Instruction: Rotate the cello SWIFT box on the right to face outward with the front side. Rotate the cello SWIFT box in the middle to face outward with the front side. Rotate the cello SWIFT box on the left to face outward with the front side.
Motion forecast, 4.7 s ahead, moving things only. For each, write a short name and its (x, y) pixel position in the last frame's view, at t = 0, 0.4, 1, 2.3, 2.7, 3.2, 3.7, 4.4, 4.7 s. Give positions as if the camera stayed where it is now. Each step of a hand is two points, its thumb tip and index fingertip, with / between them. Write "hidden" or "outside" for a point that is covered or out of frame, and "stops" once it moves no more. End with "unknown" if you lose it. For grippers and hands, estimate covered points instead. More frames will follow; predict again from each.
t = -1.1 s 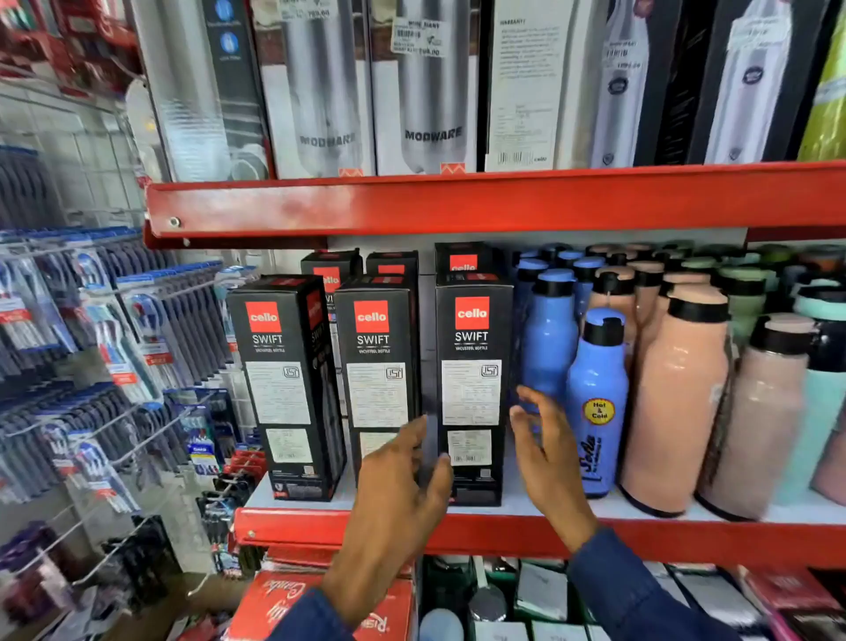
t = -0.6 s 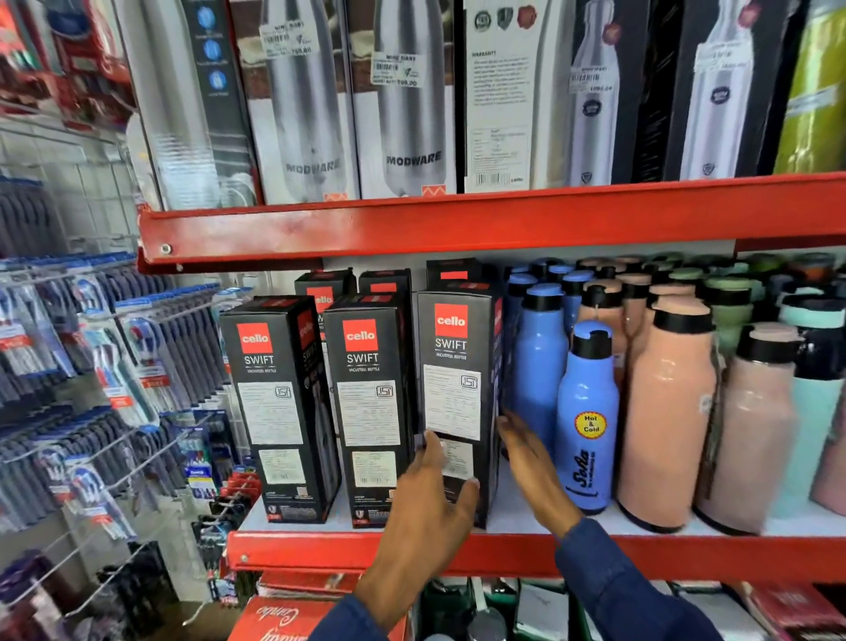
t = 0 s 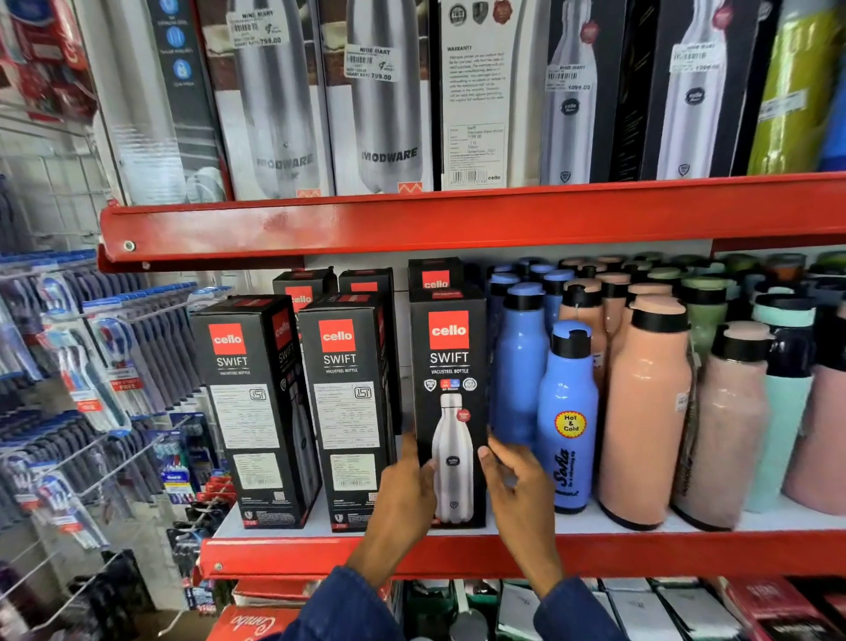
black cello SWIFT box: (258, 412) (258, 412) (258, 412) (258, 412) (258, 412) (250, 408) (272, 407) (277, 410) (265, 412)
left hand: (431, 458)/(408, 415) (425, 476)/(423, 446) (366, 473)/(321, 420) (331, 474)/(322, 428) (239, 468)/(231, 443) (263, 467)/(227, 408) (241, 469)/(252, 406) (250, 509)/(247, 487) (244, 517)/(238, 496)
right hand: (483, 454)/(482, 430) (502, 457)/(502, 432) (383, 449)/(386, 417) (383, 476)/(395, 443) (290, 480)/(289, 438) (267, 454)/(264, 417) (277, 473)/(297, 429) (291, 528)/(303, 471) (283, 539)/(291, 483)

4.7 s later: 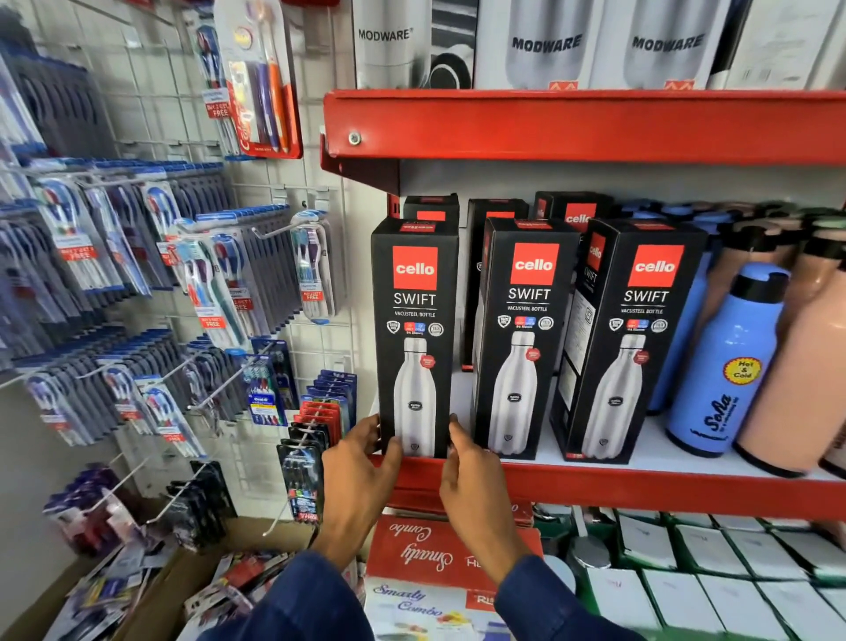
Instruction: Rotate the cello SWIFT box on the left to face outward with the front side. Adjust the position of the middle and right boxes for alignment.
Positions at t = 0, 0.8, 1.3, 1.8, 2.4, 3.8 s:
black cello SWIFT box: (522, 340) (522, 340) (522, 340) (514, 341) (511, 345) (505, 346)
left hand: (397, 437)/(385, 417) (392, 440)/(380, 419) (494, 449)/(480, 413) (497, 442)/(475, 401) (503, 448)/(461, 405) (611, 462)/(586, 421)
right hand: (449, 459)/(450, 408) (459, 469)/(452, 419) (552, 459)/(551, 435) (544, 453)/(538, 420) (555, 462)/(545, 438) (662, 471)/(634, 432)

